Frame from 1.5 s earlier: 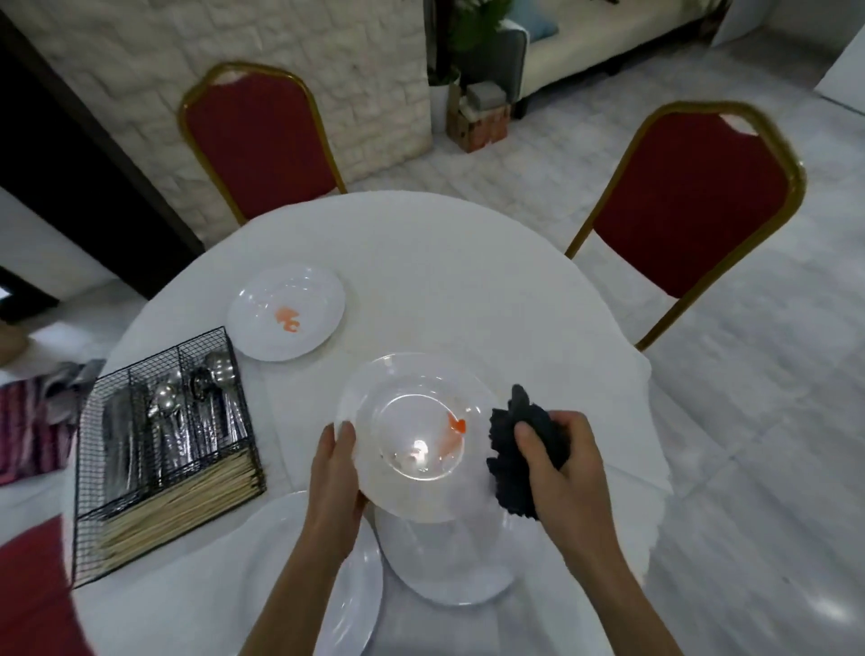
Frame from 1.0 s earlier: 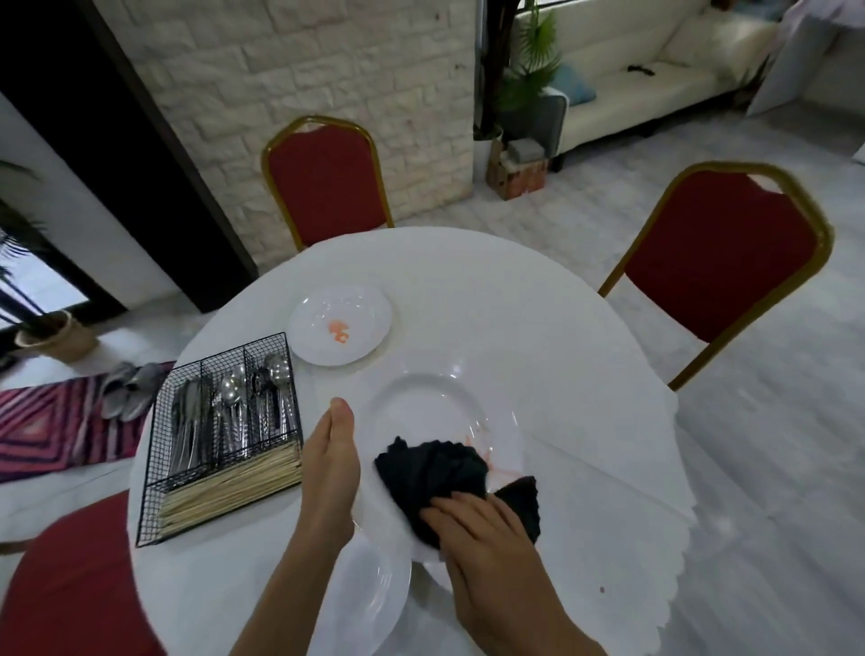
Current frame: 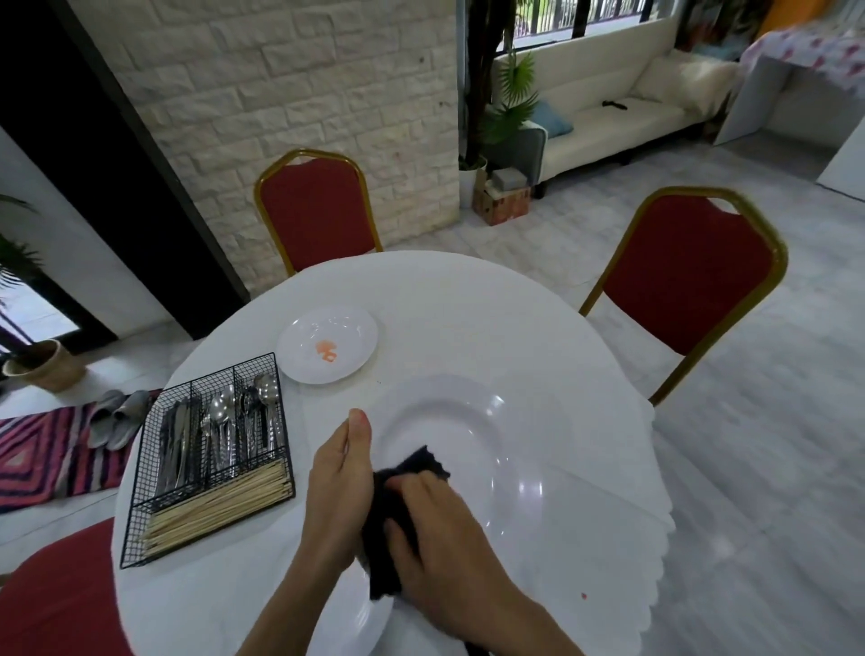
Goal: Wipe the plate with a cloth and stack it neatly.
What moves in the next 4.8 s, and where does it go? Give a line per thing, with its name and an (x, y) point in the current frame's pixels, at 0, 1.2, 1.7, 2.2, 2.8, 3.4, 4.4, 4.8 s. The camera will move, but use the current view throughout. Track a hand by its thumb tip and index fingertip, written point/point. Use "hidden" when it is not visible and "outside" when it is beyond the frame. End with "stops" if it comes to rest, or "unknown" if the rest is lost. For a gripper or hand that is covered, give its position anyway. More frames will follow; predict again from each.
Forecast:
dark cloth: (392, 511) (422, 466) (419, 544) (405, 468) (430, 499) (436, 529) (402, 489) (420, 471)
white plate: (446, 467) (475, 487) (462, 483) (458, 489) (454, 501) (420, 479) (444, 499) (422, 515)
left hand: (359, 405)/(373, 452) (379, 418)/(403, 462) (369, 412)/(383, 456) (363, 424)/(376, 473) (370, 411)/(371, 462) (338, 400)/(377, 412) (349, 433)/(383, 461) (332, 426)/(350, 429)
right hand: (387, 524)/(377, 500) (405, 477)/(396, 443) (408, 488)/(388, 475) (398, 484)/(385, 454) (428, 460)/(408, 437) (438, 502)/(436, 478) (394, 508)/(366, 485) (419, 488)/(415, 456)

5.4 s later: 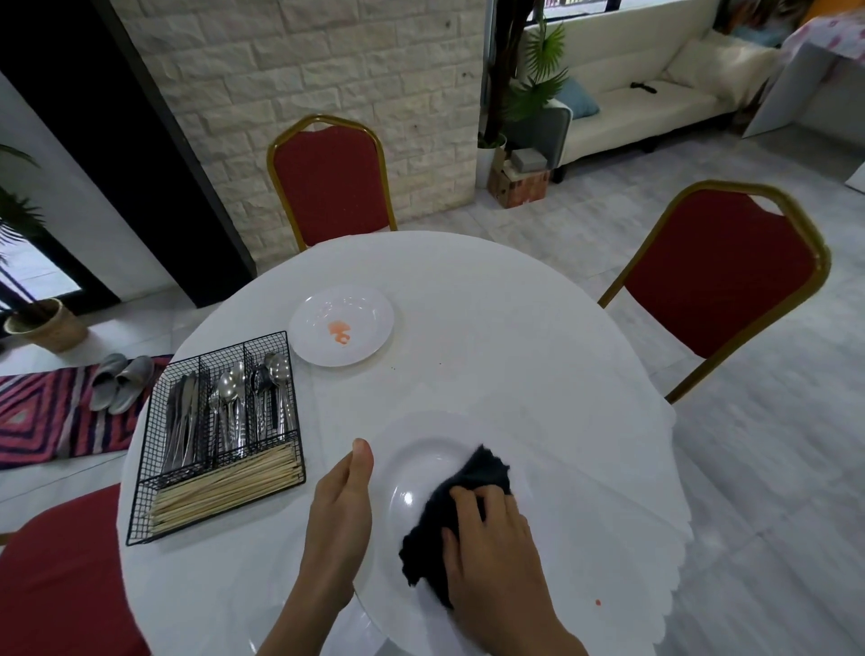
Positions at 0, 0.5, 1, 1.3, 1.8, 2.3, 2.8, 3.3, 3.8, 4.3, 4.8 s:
dark cloth: (449, 517) (467, 421) (445, 430) (464, 476) (464, 522) (473, 517) (440, 529) (480, 526) (490, 403) (485, 424) (446, 432)
white plate: (453, 527) (438, 457) (466, 521) (412, 474) (428, 476) (432, 481) (401, 492) (447, 480) (458, 375) (437, 386) (437, 386)
white plate: (341, 326) (341, 326) (341, 326) (341, 326) (341, 326) (341, 326) (341, 326) (339, 325) (329, 387) (301, 483) (412, 514)
left hand: (356, 437)/(379, 434) (347, 380)/(373, 413) (383, 414)/(407, 453) (317, 400)/(342, 449) (349, 433)/(374, 436) (329, 436)/(347, 446) (331, 377)/(337, 385) (341, 357)/(346, 367) (289, 425)/(295, 403) (216, 482)/(246, 472) (321, 440)/(345, 441)
right hand: (451, 540)/(453, 514) (462, 457)/(461, 429) (444, 424)/(443, 396) (497, 440)/(489, 454) (500, 513)/(488, 519) (507, 501)/(498, 505) (473, 508)/(462, 510) (512, 514)/(506, 508) (515, 394)/(511, 399) (512, 411)/(511, 420) (405, 456)/(405, 430)

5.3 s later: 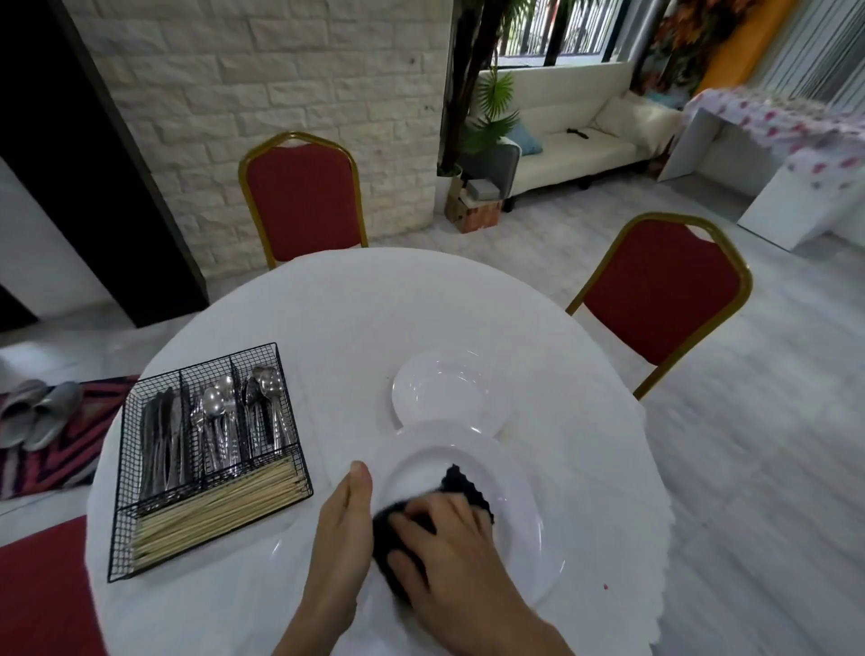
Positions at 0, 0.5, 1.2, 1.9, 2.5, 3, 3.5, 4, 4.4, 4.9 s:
dark cloth: (426, 521) (437, 549) (438, 564) (420, 637) (451, 533) (441, 500) (409, 586) (429, 489) (467, 546) (476, 562)
white plate: (453, 521) (424, 518) (432, 516) (451, 537) (450, 523) (482, 554) (415, 516) (475, 554) (425, 542) (425, 519)
left hand: (357, 459)/(368, 451) (324, 452)/(339, 454) (320, 446)/(331, 440) (362, 457)/(392, 501) (353, 440)/(382, 475) (375, 466)/(412, 472) (310, 446)/(331, 439) (368, 472)/(400, 476) (323, 462)/(359, 468) (320, 476)/(345, 471)
right hand: (385, 560)/(375, 528) (381, 646)/(380, 583) outside/(375, 626) outside (463, 523)/(472, 482) (438, 488)/(444, 431) (438, 563)/(448, 519) (448, 472)/(458, 422) (487, 516)/(500, 478) (489, 553)/(484, 543)

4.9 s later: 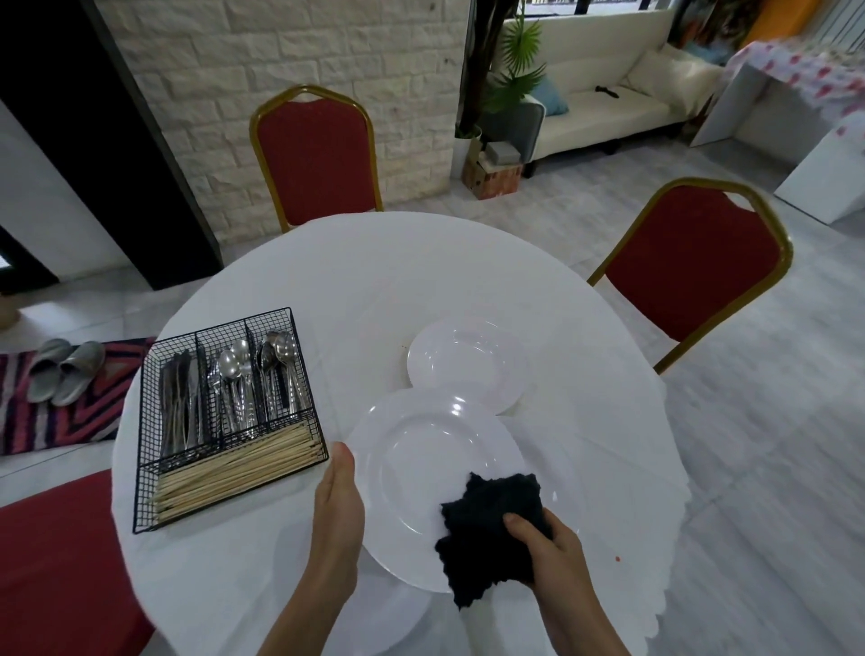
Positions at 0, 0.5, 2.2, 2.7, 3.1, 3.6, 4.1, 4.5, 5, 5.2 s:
dark cloth: (489, 530) (478, 473) (366, 323) (412, 433) (532, 602) (544, 603) stops
white plate: (468, 364) (468, 364) (468, 364) (468, 364) (468, 364) (468, 364) (468, 364) (468, 364) (471, 371) (483, 399)
white plate: (441, 487) (425, 438) (362, 299) stops
white plate: (557, 487) (557, 487) (557, 487) (557, 487) (557, 487) (510, 493) (451, 586) (421, 559) (415, 547) (429, 516)
white plate: (365, 595) (365, 595) (365, 595) (365, 595) (365, 595) (340, 562) (360, 523) hidden hidden hidden
left hand: (336, 442)/(361, 438) (309, 510)/(332, 523) (342, 520)/(336, 537) (282, 513)/(298, 511) (251, 517)/(266, 518) (251, 561)/(254, 569) (299, 567)/(306, 568) (343, 605)/(310, 577) (364, 611)/(347, 566) (381, 574)/(370, 536)
right hand: (505, 523)/(500, 513) (493, 462)/(491, 454) (381, 324)/(380, 326) (432, 419)/(428, 427) (534, 607)/(543, 599) (558, 522)/(566, 535) (500, 552)/(493, 564) (463, 518)/(496, 528) (503, 419)/(502, 412) (537, 448)/(530, 441)

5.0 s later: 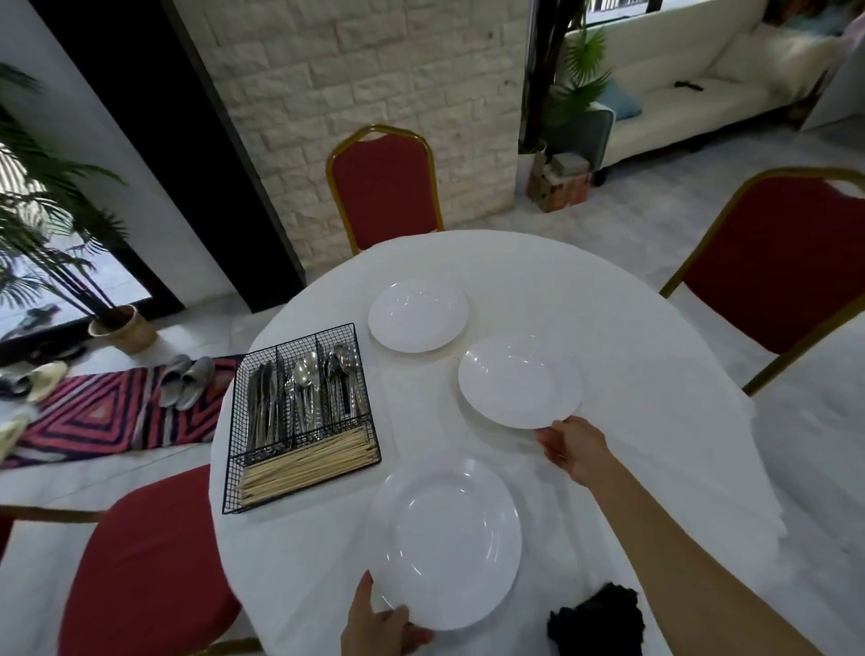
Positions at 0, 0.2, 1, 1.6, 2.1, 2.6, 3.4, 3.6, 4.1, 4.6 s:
white plate: (519, 381) (529, 409) (463, 504) (463, 495) (463, 495) hidden hidden hidden hidden hidden
white plate: (419, 315) (419, 315) (419, 315) (415, 316) (445, 456) (465, 506) (438, 528) (376, 564) (319, 576) (318, 578)
white plate: (443, 541) (460, 518) hidden hidden hidden hidden hidden hidden hidden hidden
left hand: (405, 604)/(394, 561) (424, 572)/(415, 535) (342, 525)/(317, 507) (341, 524)/(315, 505) (341, 524)/(317, 508) (348, 515)/(339, 508) (354, 554)/(358, 517) (290, 606)/(292, 563) (233, 614)/(241, 571) (243, 602)/(249, 570)
right hand: (551, 430)/(551, 423) (586, 462)/(578, 454) (523, 470)/(536, 481) (444, 339)/(443, 340) (502, 452)/(493, 445) (529, 485)/(527, 477) (506, 506)/(494, 473) (446, 536)/(427, 505) (386, 551)/(381, 519) (381, 554)/(388, 521)

